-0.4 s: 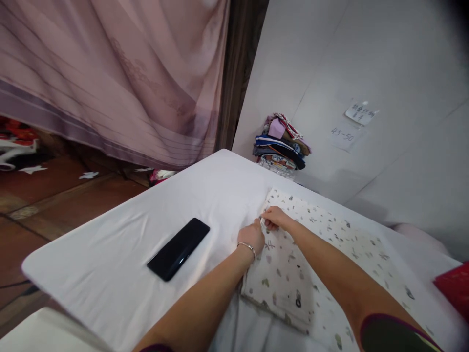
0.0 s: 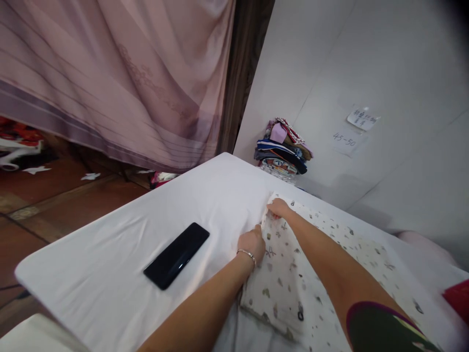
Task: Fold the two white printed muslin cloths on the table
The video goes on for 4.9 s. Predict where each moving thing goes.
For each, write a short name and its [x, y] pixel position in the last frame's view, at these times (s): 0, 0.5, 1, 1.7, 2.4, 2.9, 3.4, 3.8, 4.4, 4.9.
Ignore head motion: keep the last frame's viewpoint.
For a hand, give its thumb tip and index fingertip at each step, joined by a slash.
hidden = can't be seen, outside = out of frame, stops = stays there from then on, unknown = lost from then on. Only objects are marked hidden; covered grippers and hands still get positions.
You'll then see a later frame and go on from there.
white printed muslin cloth: [322, 262] [317, 257] [318, 258] [329, 264] [324, 263] [320, 260] [336, 276] [345, 280] [352, 285] [345, 280]
left hand: [259, 239]/[259, 235] [260, 240]/[259, 236] [259, 240]/[258, 237] [260, 237]/[257, 234] [263, 232]/[258, 227] [267, 233]/[259, 225] [266, 252]/[254, 237] [266, 266]/[250, 251] [283, 284]/[269, 260] [304, 328]/[299, 314]
right hand: [267, 209]/[269, 212] [274, 197]/[275, 193] [276, 194]/[277, 190] [264, 219]/[266, 210] [289, 244]/[290, 230] outside outside outside outside outside

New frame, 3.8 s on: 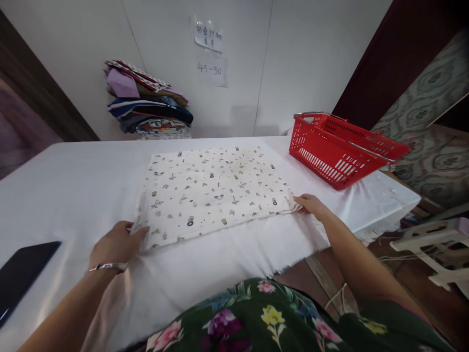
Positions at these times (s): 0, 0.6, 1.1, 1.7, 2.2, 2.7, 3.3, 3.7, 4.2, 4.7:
left hand: [144, 225]/[129, 226] [154, 226]/[142, 219] [186, 237]/[189, 231] [186, 233]/[190, 231] [184, 233]/[188, 230] [187, 241]/[191, 228] [181, 232]/[186, 226] [181, 234]/[193, 223] [177, 214]/[178, 209] [174, 230]/[187, 226]
right hand: [294, 198]/[297, 202] [294, 205]/[290, 201] [284, 216]/[277, 211] [284, 208]/[280, 209] [287, 209]/[283, 209] [289, 214]/[283, 212] [289, 210]/[284, 208] [289, 208]/[286, 207] [288, 202]/[282, 202] [284, 208]/[279, 206]

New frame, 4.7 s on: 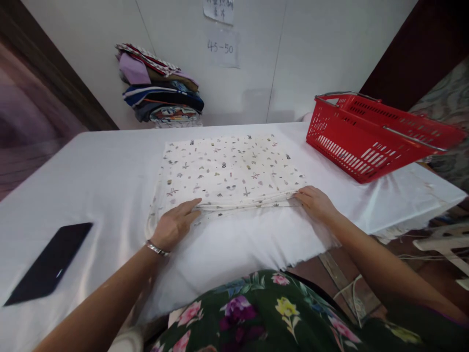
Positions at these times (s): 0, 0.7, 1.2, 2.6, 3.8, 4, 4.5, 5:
left hand: [189, 217]/[200, 214] [203, 224]/[206, 217] [207, 221]/[207, 213] [215, 219]/[216, 220] [208, 213]/[212, 216] [206, 212]/[209, 214] [209, 227]/[213, 226] [171, 181]/[172, 178]
right hand: [300, 200]/[293, 198] [299, 205]/[294, 203] [306, 196]/[301, 197] [290, 203]/[288, 203] [292, 205]/[288, 208] [293, 204]/[287, 204] [292, 211]/[284, 208] [292, 171]/[290, 169]

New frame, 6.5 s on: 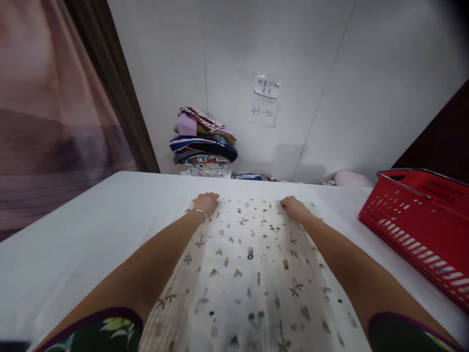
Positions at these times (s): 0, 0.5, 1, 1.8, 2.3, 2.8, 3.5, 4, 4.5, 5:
white printed muslin cloth: [251, 266] [249, 267] [251, 263] [254, 271] [264, 278] [266, 293] [266, 287] [265, 282] [268, 289] [268, 295]
left hand: [216, 203]/[218, 201] [214, 197]/[217, 198] [216, 196]/[215, 190] [149, 312]/[148, 283] [147, 334]/[148, 291] outside/[139, 314] outside outside outside outside
right hand: [285, 206]/[282, 206] [286, 202]/[284, 202] [282, 198]/[282, 190] [378, 306]/[377, 287] [401, 328]/[400, 305] outside/[413, 333] outside outside outside outside

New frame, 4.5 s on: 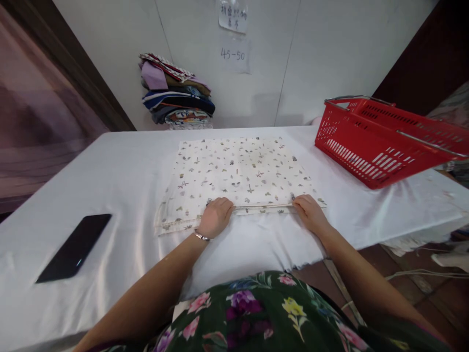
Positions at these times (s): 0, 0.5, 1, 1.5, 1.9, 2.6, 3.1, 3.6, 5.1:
left hand: [234, 207]/[232, 211] [234, 205]/[233, 212] [234, 205]/[236, 208] [237, 211]/[240, 209] [228, 208]/[235, 209] [230, 216]/[232, 216] [240, 215]/[244, 211] [241, 210]/[241, 212] [240, 208]/[248, 203]
right hand: [295, 205]/[291, 205] [282, 212]/[276, 210] [268, 211]/[264, 213] [268, 214]/[263, 213] [262, 213]/[256, 211] [255, 215]/[248, 213] [281, 210]/[274, 205] [285, 211]/[279, 205] [304, 206]/[297, 202]

